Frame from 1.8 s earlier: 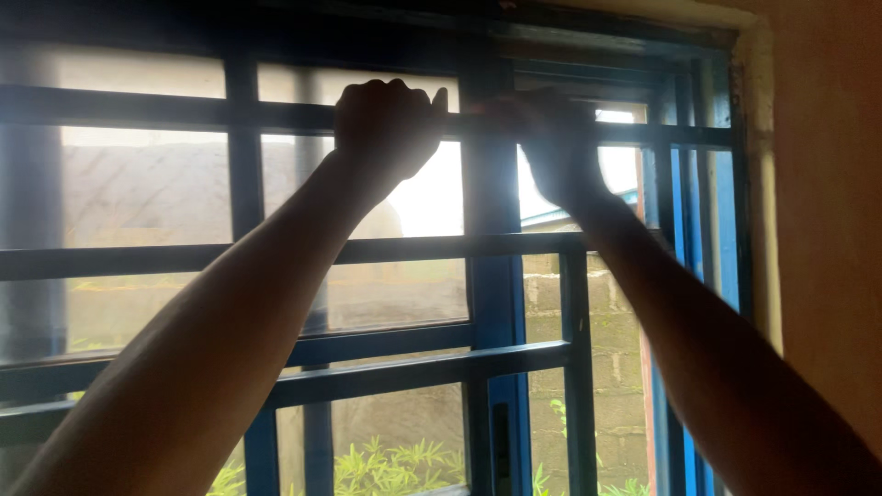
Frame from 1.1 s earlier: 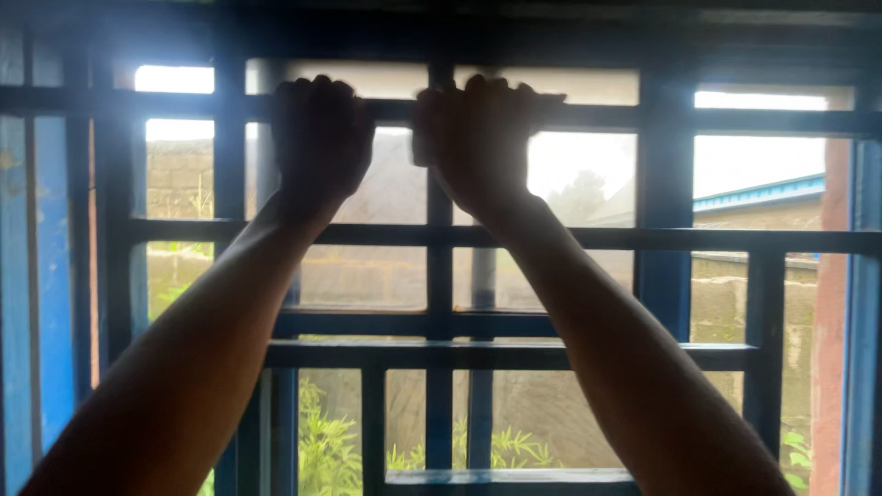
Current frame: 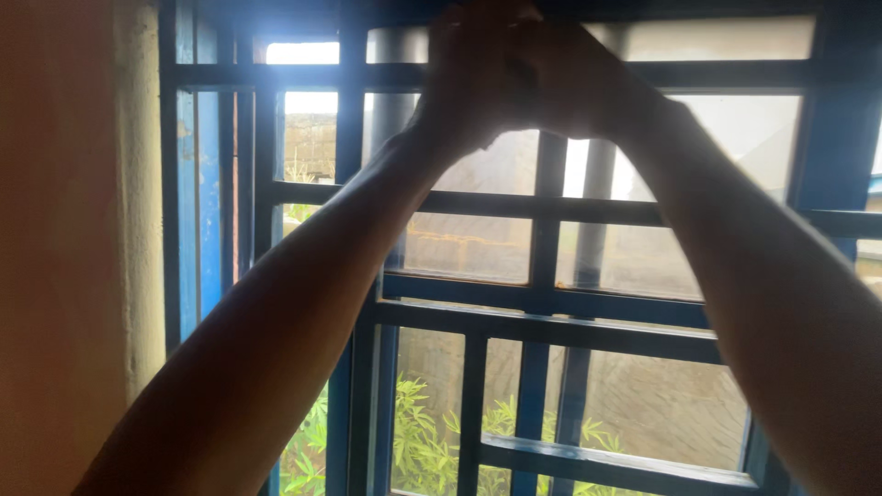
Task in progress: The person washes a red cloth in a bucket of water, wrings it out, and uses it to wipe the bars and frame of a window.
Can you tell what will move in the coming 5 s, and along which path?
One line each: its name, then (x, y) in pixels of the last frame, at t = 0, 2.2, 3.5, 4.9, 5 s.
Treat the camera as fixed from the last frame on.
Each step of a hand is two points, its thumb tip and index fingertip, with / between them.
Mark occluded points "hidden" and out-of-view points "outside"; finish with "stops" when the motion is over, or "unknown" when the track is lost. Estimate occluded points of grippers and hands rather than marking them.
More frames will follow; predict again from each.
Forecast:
red cloth: (517, 66) (665, 69) (587, 75) (344, 100) (292, 116)
left hand: (525, 52)/outside (675, 93)/(687, 33) (594, 104)/(606, 52) (397, 92)/(384, 91) (359, 88)/(342, 88)

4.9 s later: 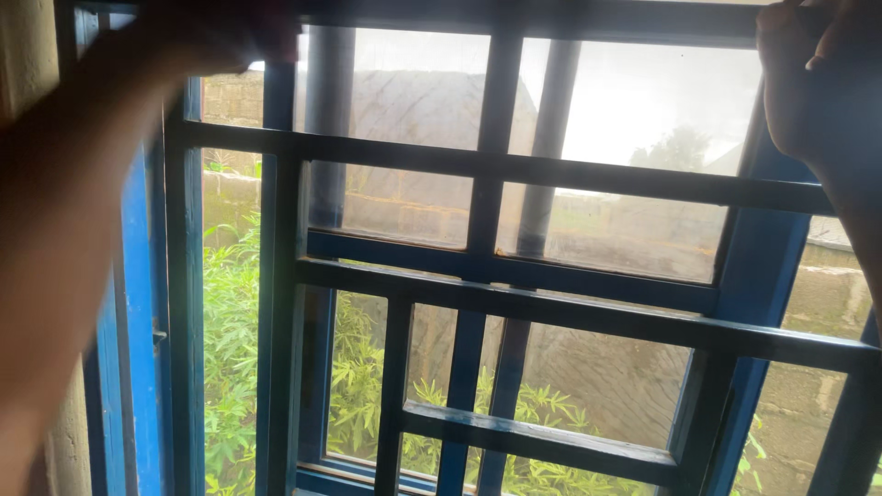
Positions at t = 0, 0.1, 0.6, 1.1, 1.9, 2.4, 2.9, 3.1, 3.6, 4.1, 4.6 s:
red cloth: (269, 34) (206, 48) (595, 25) (501, 41) (654, 29) outside (794, 24) outside outside (842, 41) (357, 22)
left hand: (330, 30)/(317, 28) (283, 20)/(267, 20) (602, 12)/(563, 13) outside (518, 16)/(509, 26) (529, 5)/(491, 31) outside/(481, 38) outside/(477, 52) (521, 6)/(481, 48) outside/(514, 21) (258, 0)/(274, 20)
right hand: (744, 41)/(773, 14) (744, 40)/(773, 15) (672, 47)/(694, 23) unknown

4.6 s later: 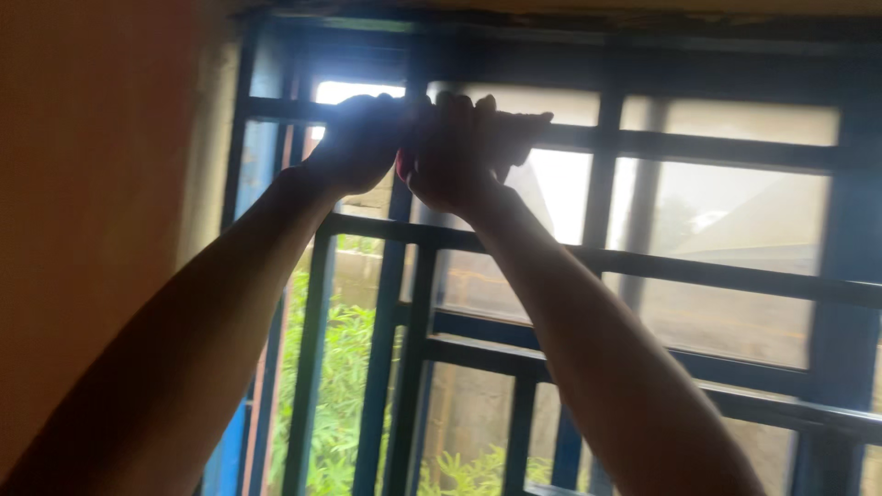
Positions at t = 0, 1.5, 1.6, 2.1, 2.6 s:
red cloth: (489, 138) (559, 407) outside outside outside
left hand: (407, 119)/(411, 131) (330, 262)/(364, 267) (221, 367)/(297, 360) outside unknown
right hand: (415, 154)/(425, 131) (611, 391)/(548, 352) (517, 476)/(470, 440) outside outside

